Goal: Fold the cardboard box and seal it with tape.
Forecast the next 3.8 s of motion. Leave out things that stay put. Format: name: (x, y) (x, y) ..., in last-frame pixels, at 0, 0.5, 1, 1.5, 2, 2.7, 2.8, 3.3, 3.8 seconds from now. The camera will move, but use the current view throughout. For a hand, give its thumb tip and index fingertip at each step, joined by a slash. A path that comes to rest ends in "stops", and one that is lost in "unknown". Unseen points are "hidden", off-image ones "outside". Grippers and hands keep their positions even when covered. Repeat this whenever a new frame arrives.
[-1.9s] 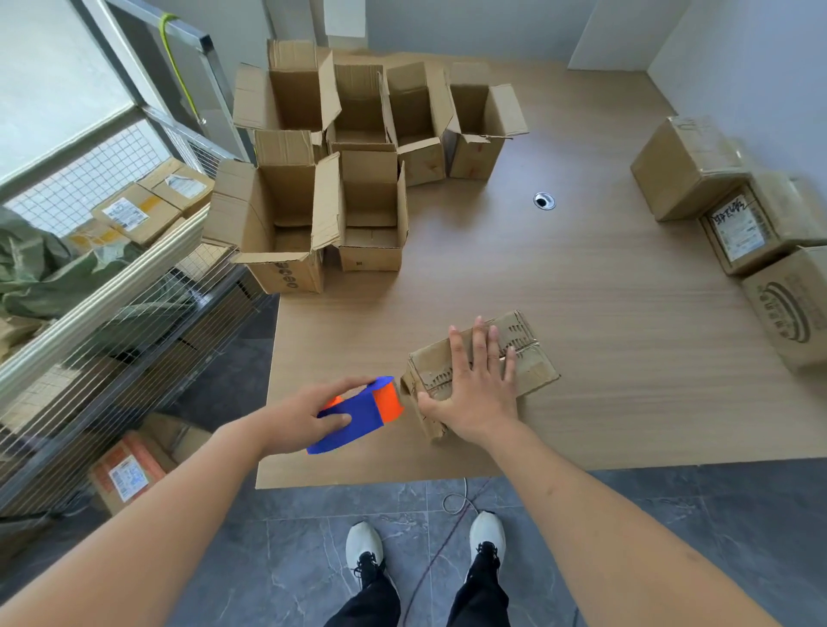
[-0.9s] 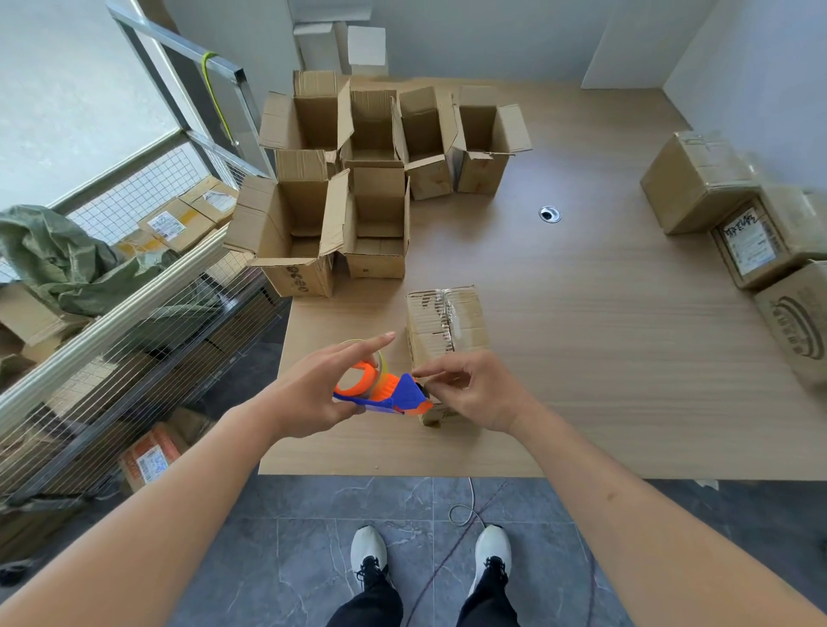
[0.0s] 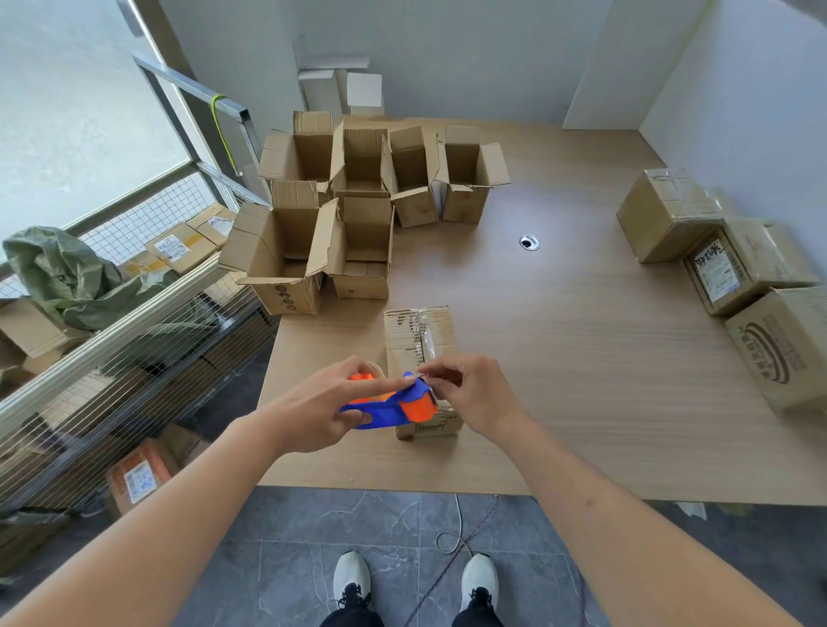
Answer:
blue and orange tape dispenser: (388, 403) (344, 425) (357, 424) (359, 422) (325, 440) (332, 440) (329, 437) (316, 399) (301, 397)
cardboard box with black logo and print: (423, 366) (423, 366) (423, 366) (423, 367) (424, 368) (424, 365) (421, 366) (416, 373) (396, 373)
left hand: (366, 412)/(407, 373) (330, 421)/(368, 392) (349, 413)/(386, 390) (351, 412)/(387, 389) (315, 439)/(344, 407) (331, 423)/(351, 409) (325, 423)/(348, 405) (309, 409)/(329, 351) (291, 409)/(315, 352)
right hand: (431, 381)/(423, 370) (480, 402)/(494, 394) (479, 405)/(487, 398) (435, 405)/(429, 365) (433, 416)/(414, 382) (392, 417)/(410, 387) (394, 422)/(409, 386) (448, 411)/(423, 380) (391, 409)/(363, 378)

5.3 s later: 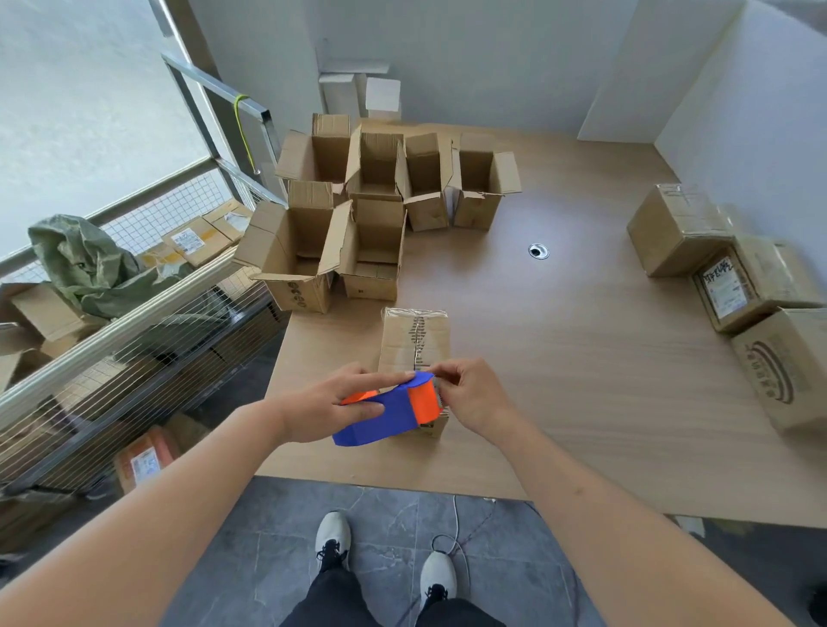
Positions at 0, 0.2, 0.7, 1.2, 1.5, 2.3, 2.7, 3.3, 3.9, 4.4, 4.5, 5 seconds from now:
blue and orange tape dispenser: (386, 410) (353, 420) (336, 419) (319, 413) (319, 410) (330, 405) (307, 415) (315, 424) (333, 406) (338, 397) (330, 405) (330, 405)
left hand: (381, 404)/(408, 370) (349, 409)/(381, 383) (333, 408)/(366, 388) (322, 399)/(350, 383) (322, 397)/(353, 384) (333, 393)/(364, 381) (303, 405)/(329, 389) (328, 403)/(339, 403) (342, 421)/(344, 376) (344, 392)/(349, 364) (352, 390)/(358, 366) (384, 420)/(389, 405)
right hand: (432, 382)/(419, 382) (451, 392)/(447, 394) (455, 406)/(451, 404) (468, 409)/(464, 405) (458, 412)/(457, 405) (386, 414)/(382, 376) (389, 410)/(392, 370) (378, 410)/(388, 373) (380, 399)/(388, 374) (369, 428)/(390, 371) (375, 438)/(389, 368) (407, 411)/(400, 365)

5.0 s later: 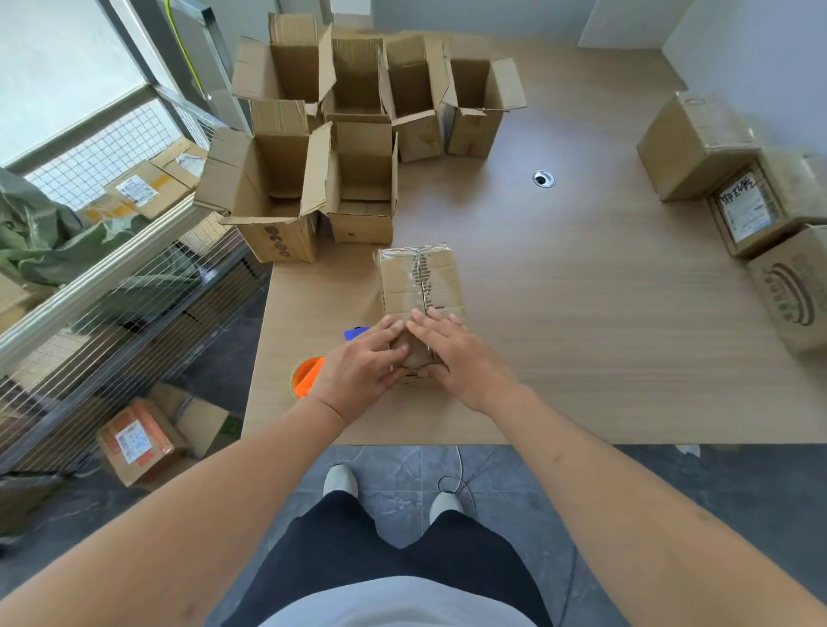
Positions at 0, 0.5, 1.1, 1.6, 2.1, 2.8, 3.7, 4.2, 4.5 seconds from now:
cardboard box with black logo and print: (421, 309) (425, 310) (427, 309) (440, 306) (461, 329) (457, 310) (455, 306) stops
left hand: (397, 376)/(402, 359) (422, 368)/(406, 346) (429, 377)/(416, 341) (435, 364)/(442, 331) (427, 331)/(444, 304) (442, 369)/(436, 331) (431, 381)/(436, 342) (439, 373)/(451, 340) (424, 362)/(433, 318)
right hand: (423, 364)/(412, 314) (471, 367)/(469, 348) (472, 361)/(476, 326) (496, 336)/(507, 305) (504, 328)/(505, 292) (484, 317)/(477, 282) (457, 371)/(451, 339) (473, 375)/(466, 340) (464, 376)/(461, 336)

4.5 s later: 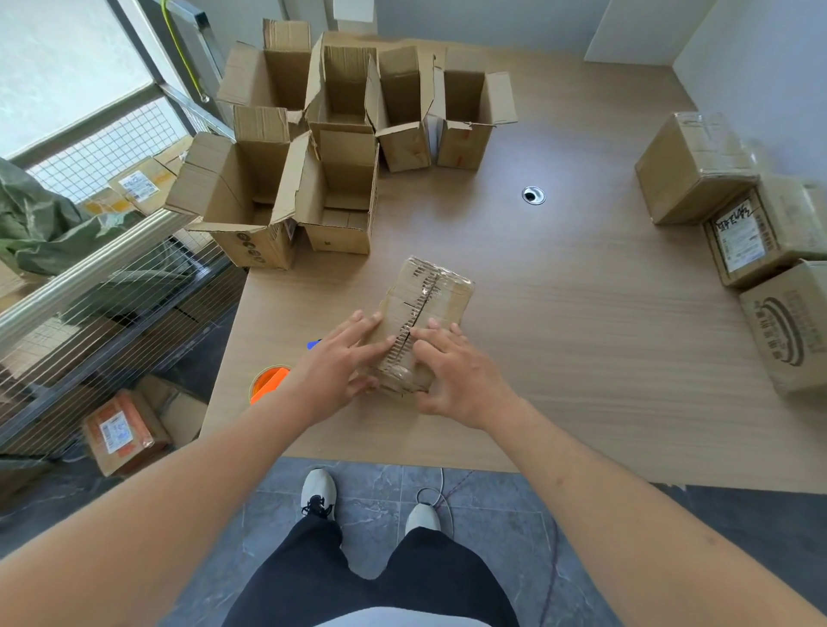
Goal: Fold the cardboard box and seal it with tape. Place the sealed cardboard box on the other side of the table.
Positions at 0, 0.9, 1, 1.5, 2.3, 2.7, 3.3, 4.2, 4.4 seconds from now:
cardboard box with black logo and print: (419, 323) (409, 324) (411, 325) (413, 322) (423, 308) (514, 297) (732, 364) (764, 288) (739, 266)
left hand: (376, 383)/(389, 338) (391, 400)/(393, 356) (382, 400)/(392, 356) (331, 372)/(353, 330) (307, 272)/(332, 228) (391, 233)/(426, 176) (699, 317)/(733, 254) (766, 238)/(771, 207) (748, 221)/(747, 192)
right hand: (416, 399)/(417, 357) (409, 381)/(409, 351) (416, 379)/(407, 344) (366, 385)/(403, 316) (336, 303)/(411, 256) (418, 281)/(533, 227) (758, 402)/outside (814, 260)/outside (791, 244)/outside

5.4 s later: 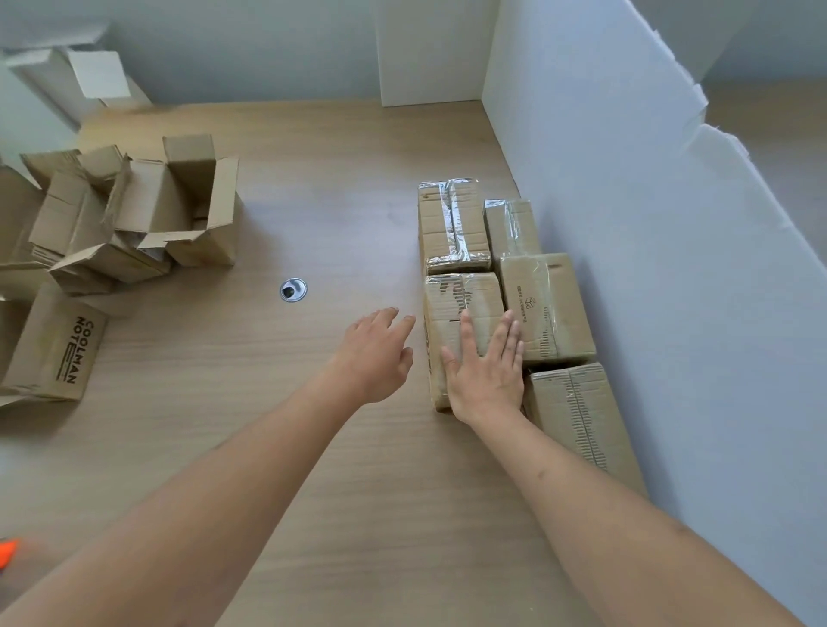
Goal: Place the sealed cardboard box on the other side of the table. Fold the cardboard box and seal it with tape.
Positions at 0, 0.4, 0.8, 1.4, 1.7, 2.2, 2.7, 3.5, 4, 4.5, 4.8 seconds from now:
small plain cardboard box: (45, 339) (45, 339) (45, 339) (45, 339) (45, 339) (45, 339) (24, 333) (97, 392) (145, 473) (130, 485) (116, 499)
left hand: (407, 346)/(408, 312) (390, 362)/(394, 325) (318, 385)/(321, 339) outside outside outside outside outside outside (5, 605)/(58, 514) (24, 552)/(4, 526)
right hand: (448, 342)/(472, 308) (444, 349)/(463, 315) (362, 376)/(387, 331) outside/(72, 536) outside outside outside (13, 505)/(19, 479) (107, 536)/(110, 532) (131, 518)/(101, 446) (38, 504)/(77, 479)

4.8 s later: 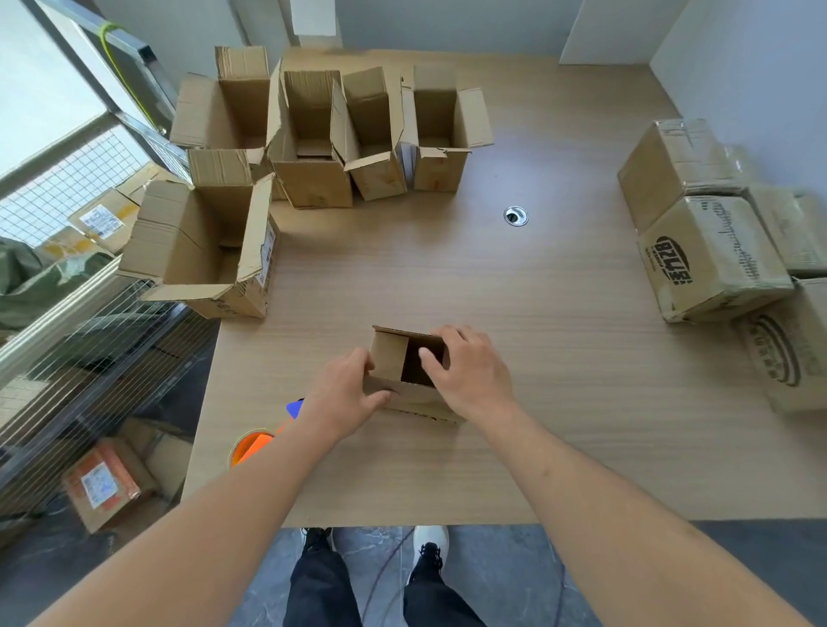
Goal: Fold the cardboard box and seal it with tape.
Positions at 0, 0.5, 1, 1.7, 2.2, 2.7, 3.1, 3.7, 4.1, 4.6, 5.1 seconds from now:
blue and orange tape dispenser: (267, 437) (267, 437) (285, 435) (346, 408) (352, 411) (349, 413) (351, 411) (352, 410) (351, 408) (350, 407) (265, 414)
small plain cardboard box: (415, 374) (415, 371) (385, 388) (378, 405) (384, 407) (384, 407) (384, 407) (384, 407) (384, 407) (379, 407) (371, 407)
left hand: (394, 395)/(369, 374) (367, 389)/(349, 350) (293, 462)/(274, 401) (308, 426)/(357, 369) (328, 431)/(374, 383) (346, 421)/(373, 383) (354, 415)/(381, 381) (354, 420)/(381, 383) (354, 418)/(383, 381) (359, 415)/(384, 379) (274, 404)/(304, 384)
right hand: (425, 348)/(435, 336) (429, 389)/(424, 358) (401, 404)/(390, 376) (417, 406)/(401, 371) (387, 390)/(379, 385) (432, 401)/(427, 405) (469, 399)/(467, 408) (437, 396)/(436, 401) (439, 396)/(439, 386) (421, 388)/(434, 373) (422, 387)/(428, 397)

